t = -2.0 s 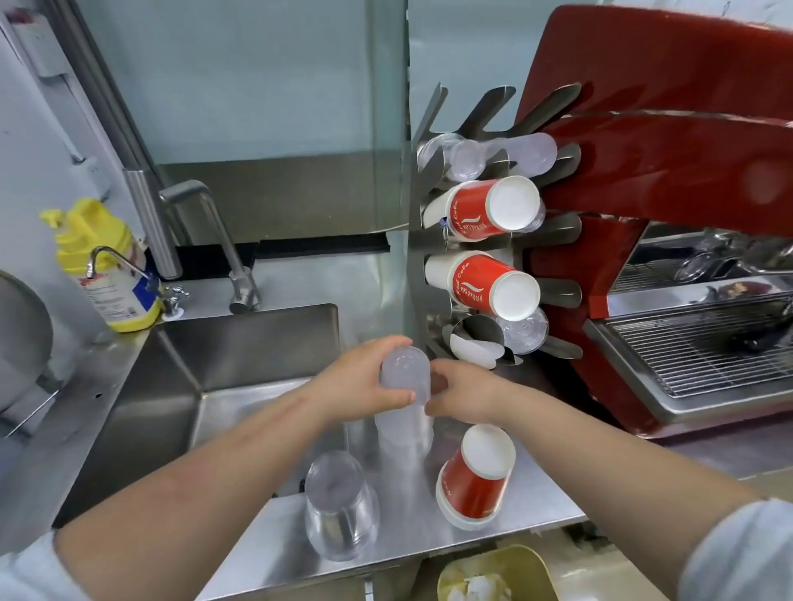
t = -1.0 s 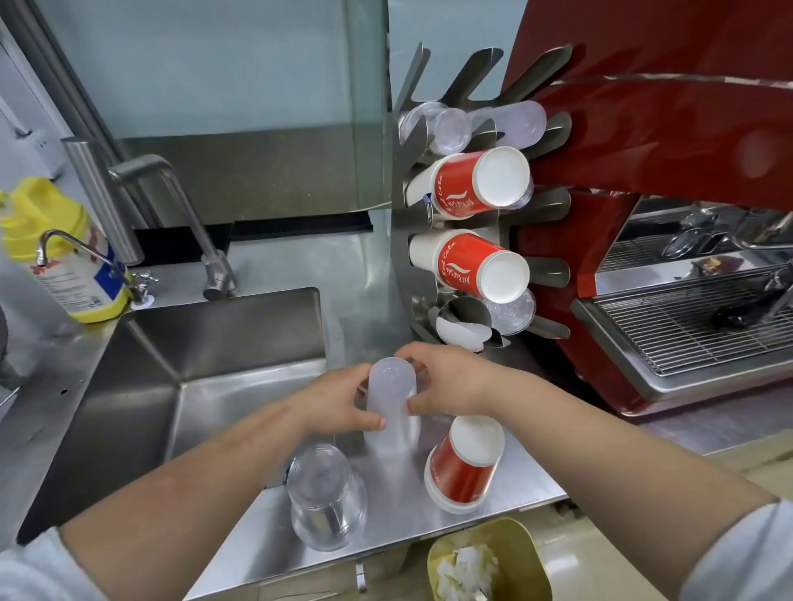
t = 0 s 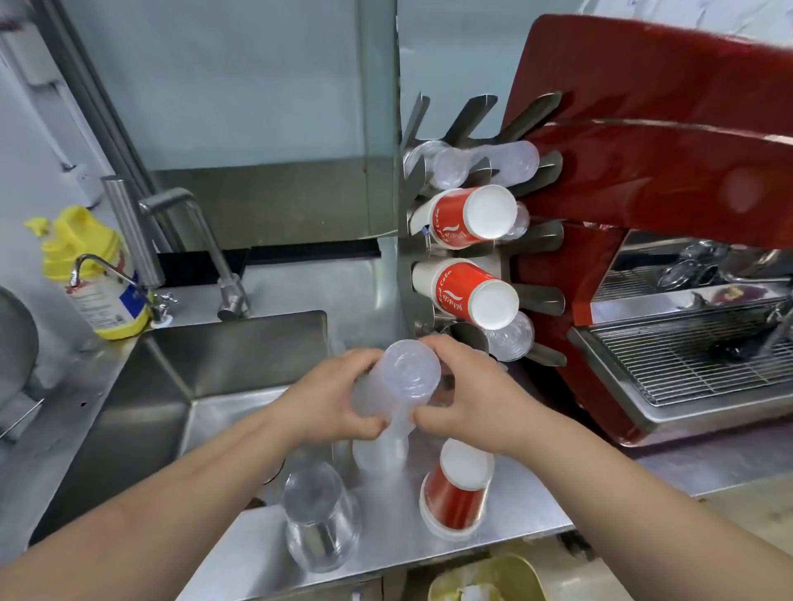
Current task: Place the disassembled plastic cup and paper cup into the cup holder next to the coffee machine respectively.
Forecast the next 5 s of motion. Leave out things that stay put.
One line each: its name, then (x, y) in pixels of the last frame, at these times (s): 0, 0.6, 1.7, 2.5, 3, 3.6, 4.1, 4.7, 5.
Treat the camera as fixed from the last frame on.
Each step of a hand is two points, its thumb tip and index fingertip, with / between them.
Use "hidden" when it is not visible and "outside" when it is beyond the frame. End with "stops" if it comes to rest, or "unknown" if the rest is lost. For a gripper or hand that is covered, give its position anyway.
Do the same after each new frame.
frosted plastic cup stack: (396, 387) (391, 426) (385, 430) (384, 374) (588, 220) (725, 95) (599, 78) (568, 108) (552, 113)
left hand: (385, 422)/(394, 364) (383, 448)/(393, 400) (372, 472)/(384, 433) (364, 415)/(385, 356) (503, 290)/(498, 169) (604, 170)/(646, 72) (545, 141)/(568, 63) (528, 162)/(540, 93) (521, 167)/(527, 102)
right hand: (416, 412)/(404, 360) (397, 430)/(389, 382) (389, 439)/(385, 393) (388, 395)/(389, 335) (620, 265)/(651, 138) (767, 122)/outside (618, 89)/(643, 15) (580, 115)/(592, 59) (562, 120)/(576, 55)

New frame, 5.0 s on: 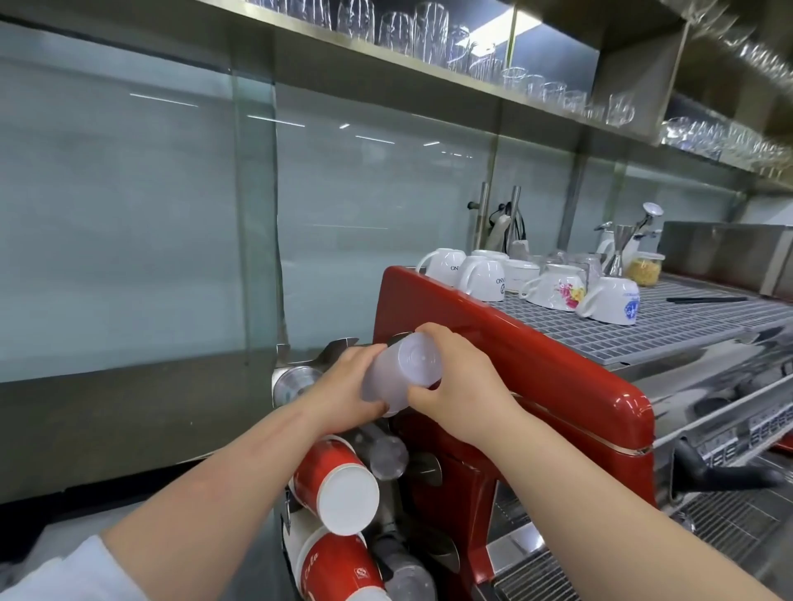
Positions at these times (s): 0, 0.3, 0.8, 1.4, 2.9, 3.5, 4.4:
frosted plastic cup stack: (403, 369) (399, 366) (397, 370) (384, 382) (383, 393) stops
left hand: (386, 407)/(385, 342) (382, 404)/(383, 345) (381, 406)/(381, 350) (378, 401)/(381, 355) (317, 419)/(329, 393) outside outside
right hand: (410, 388)/(412, 329) (408, 384)/(408, 322) (403, 386)/(410, 329) (396, 394)/(397, 359) (421, 408)/(432, 406) outside outside

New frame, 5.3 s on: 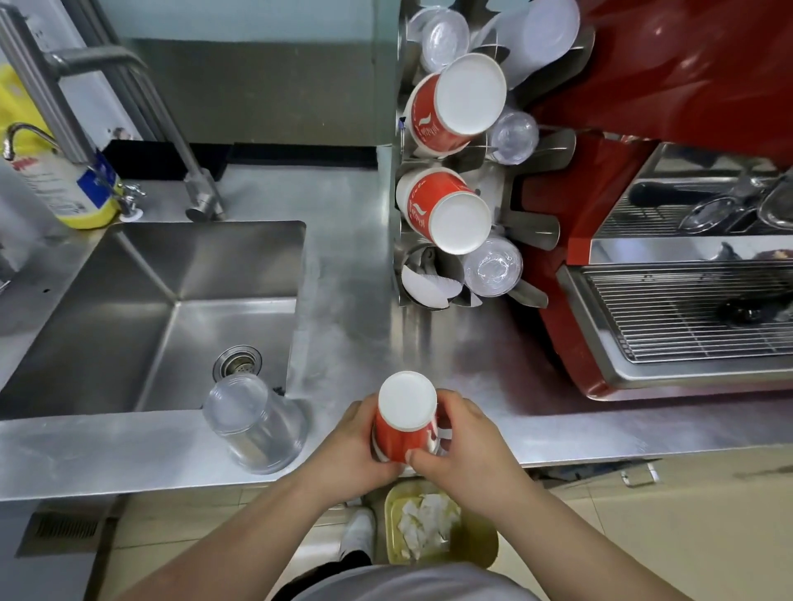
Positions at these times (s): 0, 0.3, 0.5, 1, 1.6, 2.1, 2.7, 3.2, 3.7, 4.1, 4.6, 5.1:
red and white paper cup stack: (405, 420) (421, 429) (434, 421) (461, 392) (540, 246) (496, 215) (472, 215) (458, 216) (450, 214) stops
left hand: (411, 465)/(403, 396) (422, 473)/(411, 406) (436, 466)/(424, 401) (435, 434)/(441, 363) (456, 295)/(480, 185) (456, 260)/(471, 170) (448, 253)/(463, 168) (441, 247)/(444, 163) (449, 245)/(452, 169) (429, 247)/(450, 166) (396, 247)/(402, 212) (255, 358)/(268, 319)
right hand: (410, 454)/(420, 394) (426, 468)/(434, 407) (442, 462)/(449, 399) (458, 437)/(477, 369) (516, 313)/(577, 208) (488, 269)/(526, 185) (469, 256)/(493, 188) (454, 244)/(464, 192) (448, 239)/(464, 189) (473, 230)/(472, 207) (517, 254)/(497, 232) (424, 418)/(425, 400)

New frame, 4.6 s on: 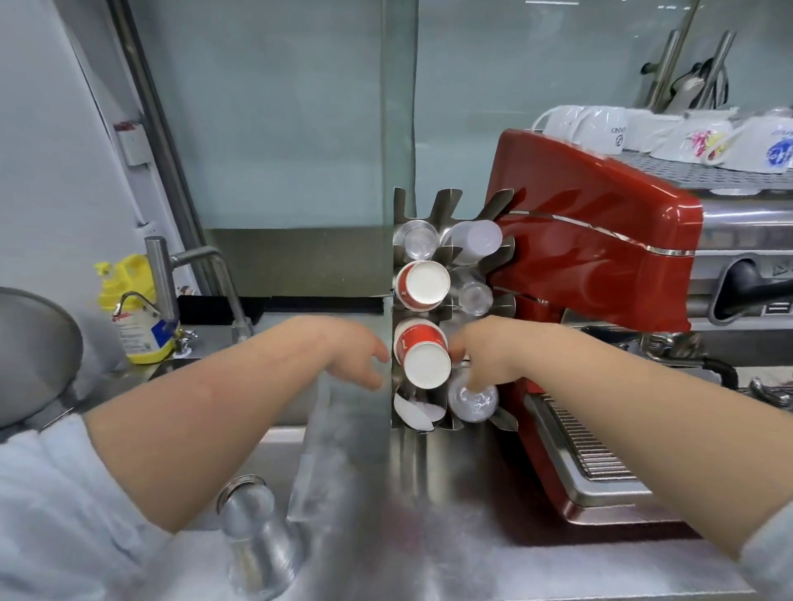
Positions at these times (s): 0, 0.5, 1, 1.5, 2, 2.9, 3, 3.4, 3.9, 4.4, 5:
clear plastic cup stack: (259, 537) (259, 537) (240, 533) (255, 540) (262, 542) (398, 505) (433, 495) (540, 415) (552, 304) (518, 260) (502, 267)
left hand: (382, 378)/(389, 352) (271, 465)/(283, 435) (249, 552)/(247, 473) (258, 577)/(252, 506) (264, 585)/(256, 511) (397, 549)/(398, 464) (427, 540)/(431, 451) (518, 457)/(532, 373) (516, 336)/(554, 276) (486, 291)/(532, 241) (479, 289)/(515, 250)
right hand: (469, 383)/(457, 367) (406, 530)/(409, 516) (294, 574)/(292, 520) (278, 591)/(277, 535) (265, 595)/(282, 538) (437, 528)/(425, 497) (461, 519)/(456, 487) (546, 447)/(549, 413) (527, 336)/(543, 302) (500, 288)/(528, 263) (491, 304)/(503, 286)

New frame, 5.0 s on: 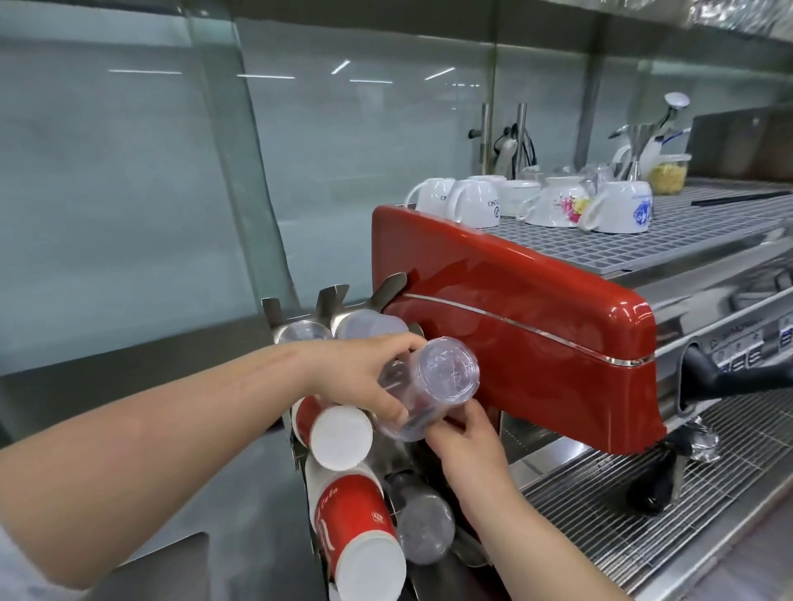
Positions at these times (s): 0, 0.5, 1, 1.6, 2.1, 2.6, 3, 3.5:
clear plastic cup stack: (429, 385) (409, 380) (408, 388) (403, 386) (399, 394) (395, 400) stops
left hand: (408, 421)/(432, 352) (384, 409)/(417, 348) (378, 408)/(420, 357) (381, 404)/(421, 353) (383, 397)/(401, 371) (382, 398)/(409, 378) (372, 392)/(394, 381) (380, 379)/(402, 384)
right hand: (424, 426)/(430, 395) (401, 411)/(412, 378) (403, 421)/(399, 394) (393, 419)/(415, 371) (396, 415)/(418, 362) (392, 417)/(415, 364) (391, 418)/(411, 368) (399, 427)/(410, 383)

